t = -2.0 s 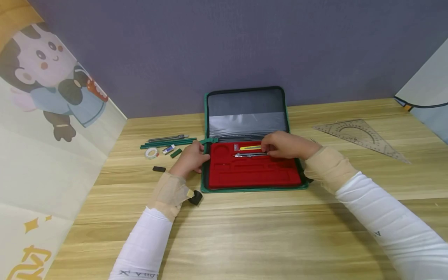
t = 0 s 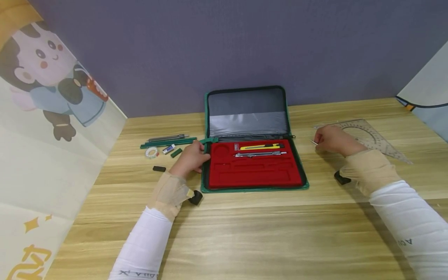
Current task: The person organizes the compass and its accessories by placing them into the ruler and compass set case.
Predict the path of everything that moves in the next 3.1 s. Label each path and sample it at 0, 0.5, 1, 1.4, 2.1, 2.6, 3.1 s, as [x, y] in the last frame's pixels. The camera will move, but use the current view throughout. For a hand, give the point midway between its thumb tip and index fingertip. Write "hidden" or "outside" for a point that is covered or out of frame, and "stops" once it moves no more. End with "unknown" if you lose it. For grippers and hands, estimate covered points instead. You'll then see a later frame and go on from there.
small silver compass attachment: [315, 143] [313, 146] [302, 149] [288, 157] [283, 163] [282, 165] [282, 166]
right hand: [321, 147] [318, 148] [308, 151] [297, 158] [290, 164] stops

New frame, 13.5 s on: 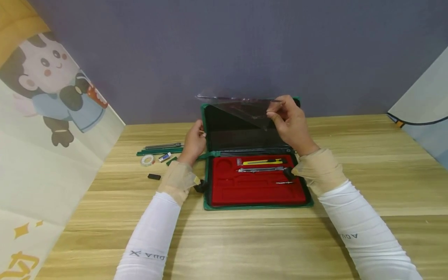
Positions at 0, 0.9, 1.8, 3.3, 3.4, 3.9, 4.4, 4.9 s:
clear triangle ruler: [249, 110] [244, 112] [246, 115] [255, 127] [254, 127] [252, 133] [249, 139] [249, 139]
right hand: [273, 109] [265, 109] [266, 113] [272, 120] [271, 120] [267, 125] [261, 130] [260, 129]

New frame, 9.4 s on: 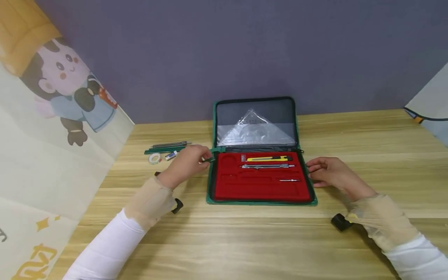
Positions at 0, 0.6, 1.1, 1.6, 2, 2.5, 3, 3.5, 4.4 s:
small green lead box: [209, 160] [257, 174] [264, 178] stops
small black rectangular piece: [158, 173] [158, 173] [158, 173] [158, 173] [158, 173] [159, 173] [161, 172] [161, 173] [195, 170]
left hand: [211, 162] [260, 176] [267, 179] [269, 178] [263, 177] [205, 174] [166, 176] [162, 176] [199, 174]

